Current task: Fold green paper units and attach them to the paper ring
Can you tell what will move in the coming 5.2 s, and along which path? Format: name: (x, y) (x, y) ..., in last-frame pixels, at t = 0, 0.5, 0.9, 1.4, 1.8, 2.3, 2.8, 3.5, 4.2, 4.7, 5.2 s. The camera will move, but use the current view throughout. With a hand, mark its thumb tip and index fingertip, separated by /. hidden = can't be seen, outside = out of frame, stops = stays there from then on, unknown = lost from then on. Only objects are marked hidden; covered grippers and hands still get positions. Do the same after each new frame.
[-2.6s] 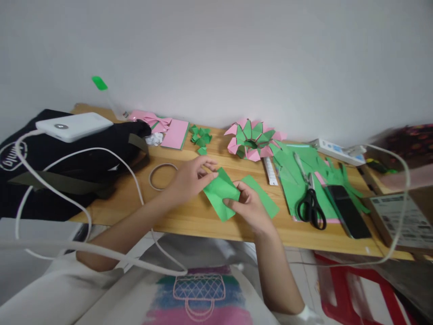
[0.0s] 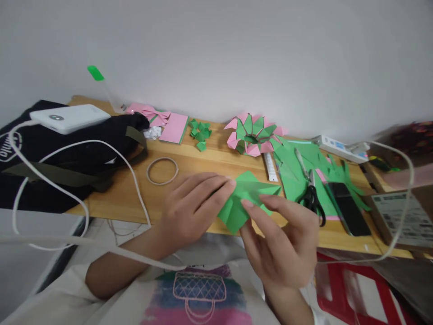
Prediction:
folded green paper unit: (245, 200) (244, 206) (246, 208) (254, 205) (245, 207) (237, 207) (242, 218) (239, 226) (235, 208) (233, 176) (231, 186)
left hand: (222, 196)/(235, 186) (227, 208)/(237, 191) (231, 208)/(241, 193) (235, 216)/(255, 193) (237, 203)/(251, 197) (234, 194)/(236, 200) (234, 200)/(234, 207) (233, 204)/(235, 215) (227, 176)/(231, 179) (238, 192)/(237, 190) (228, 200)/(228, 198)
right hand: (249, 213)/(244, 206) (248, 215)/(243, 207) (248, 216)/(243, 205) (249, 211)/(245, 201) (247, 213)/(240, 196) (250, 206)/(246, 194) (252, 209)/(249, 196) (245, 211)/(240, 203) (237, 202)/(251, 221) (231, 191)/(228, 199) (236, 195)/(240, 204)

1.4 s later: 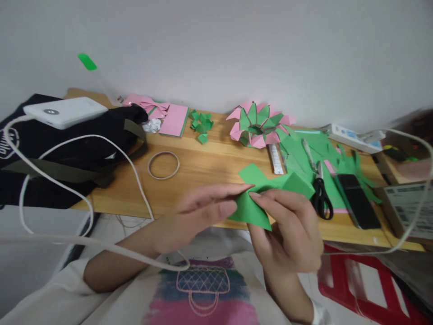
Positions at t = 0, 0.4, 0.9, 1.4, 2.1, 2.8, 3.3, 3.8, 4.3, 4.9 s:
folded green paper unit: (260, 200) (250, 202) (242, 203) (247, 214) (243, 222) (239, 203) (237, 169) (235, 180) (243, 187) (248, 223)
left hand: (240, 213)/(261, 188) (241, 199)/(257, 192) (238, 189)/(240, 195) (238, 195)/(238, 202) (237, 199)/(240, 210) (230, 170)/(235, 173) (242, 186)/(241, 184) (232, 195)/(232, 193) (226, 192)/(232, 199) (231, 212)/(251, 195)
right hand: (254, 206)/(250, 197) (252, 209)/(245, 192) (255, 201)/(251, 189) (258, 204)/(254, 191) (250, 207)/(245, 199) (241, 197)/(256, 216) (235, 185)/(231, 193) (240, 190)/(244, 199) (252, 197)/(263, 172) (265, 216)/(255, 208)

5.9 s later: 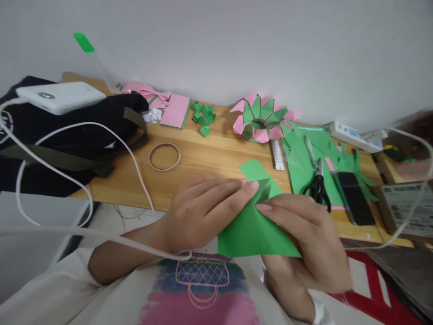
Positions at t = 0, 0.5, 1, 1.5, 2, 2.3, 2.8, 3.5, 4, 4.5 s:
folded green paper unit: (256, 224) (249, 200) (248, 189) (246, 195) (248, 204) (247, 204) (243, 205) (248, 198) (236, 198) (239, 167)
left hand: (241, 209)/(260, 190) (241, 232)/(263, 179) (243, 184)/(248, 174) (242, 181)/(241, 180) (246, 196)/(248, 197) (248, 194)/(246, 201) (243, 193)/(242, 203) (244, 195)/(249, 185) (231, 197)/(239, 192) (236, 158)/(233, 165)
right hand: (266, 227)/(258, 212) (257, 203)/(250, 192) (239, 201)/(242, 190) (260, 208)/(273, 175) (265, 198)/(270, 181) (264, 199)/(269, 181) (266, 204)/(269, 180) (257, 192)/(260, 192) (242, 201)/(242, 204) (243, 167)/(243, 177)

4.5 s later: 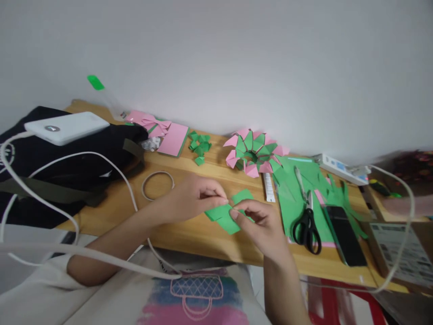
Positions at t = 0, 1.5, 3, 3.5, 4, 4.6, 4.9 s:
folded green paper unit: (225, 216) (214, 216) stops
thin white tape roll: (158, 186) (195, 278) (193, 232) (189, 241) (193, 241) (193, 262) (192, 263)
black-handled scissors: (308, 223) (308, 223) (311, 296) (251, 297) (255, 302) (262, 297) (265, 294)
left hand: (224, 202)/(221, 208) (207, 270)/(211, 252) (194, 241)/(202, 207) (191, 253)/(204, 214) (194, 255)/(209, 218) (202, 274)/(221, 234) (201, 277)/(220, 235)
right hand: (231, 212)/(230, 221) (225, 253)/(220, 235) outside/(296, 301) outside/(241, 314) outside/(265, 314) outside/(276, 300) outside/(281, 299)

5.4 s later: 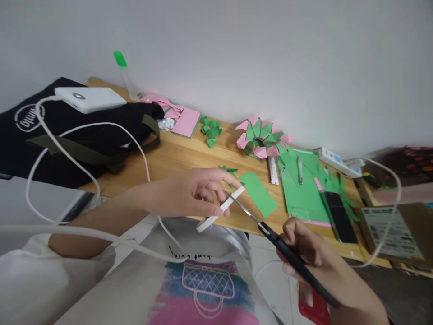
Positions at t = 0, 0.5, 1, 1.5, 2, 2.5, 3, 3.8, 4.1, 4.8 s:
folded green paper unit: (229, 172) (229, 172) (229, 172) (229, 172) (229, 172) (229, 172) (235, 164) (236, 168) stops
thin white tape roll: (215, 214) (207, 223) (165, 160) (168, 162) stops
black-handled scissors: (276, 240) (277, 225) (299, 205) stops
small white tape piece: (238, 191) (235, 184) (242, 178) (248, 173) (243, 172) (239, 191) (246, 169) (242, 172) (242, 173) (242, 178)
left hand: (227, 214)/(241, 190) (215, 218)/(235, 183) (193, 168)/(200, 165) (234, 192)/(245, 174) (234, 190)/(244, 173) (206, 177)/(217, 171) (225, 182)/(231, 180) (223, 185)/(228, 182) stops
right hand: (278, 259)/(291, 246) (275, 237)/(293, 232) (294, 211)/(298, 211) (249, 189)/(245, 184) (245, 178)/(244, 179) (243, 190)/(242, 197) (247, 180)/(248, 171) (244, 186)/(243, 169) (243, 187)/(243, 170) (243, 190)/(244, 174)

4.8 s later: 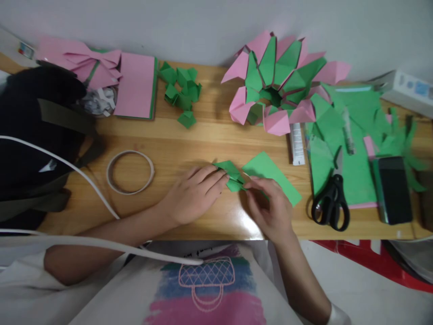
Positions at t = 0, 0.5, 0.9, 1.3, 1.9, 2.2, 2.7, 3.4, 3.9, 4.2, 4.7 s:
small white tape piece: (246, 176) (237, 175) (239, 174) (240, 173) (242, 173) (240, 175) (231, 179) (229, 178) (230, 177) (231, 176) hidden
right hand: (250, 191)/(247, 177) (244, 189)/(240, 172) (243, 188)/(239, 171) (243, 187)/(240, 170) (243, 189)/(244, 176) (242, 192)/(242, 180) (237, 186)/(236, 182) (240, 178)/(236, 183) (240, 184)/(233, 182) (239, 179)/(235, 181) (237, 173)/(235, 182)

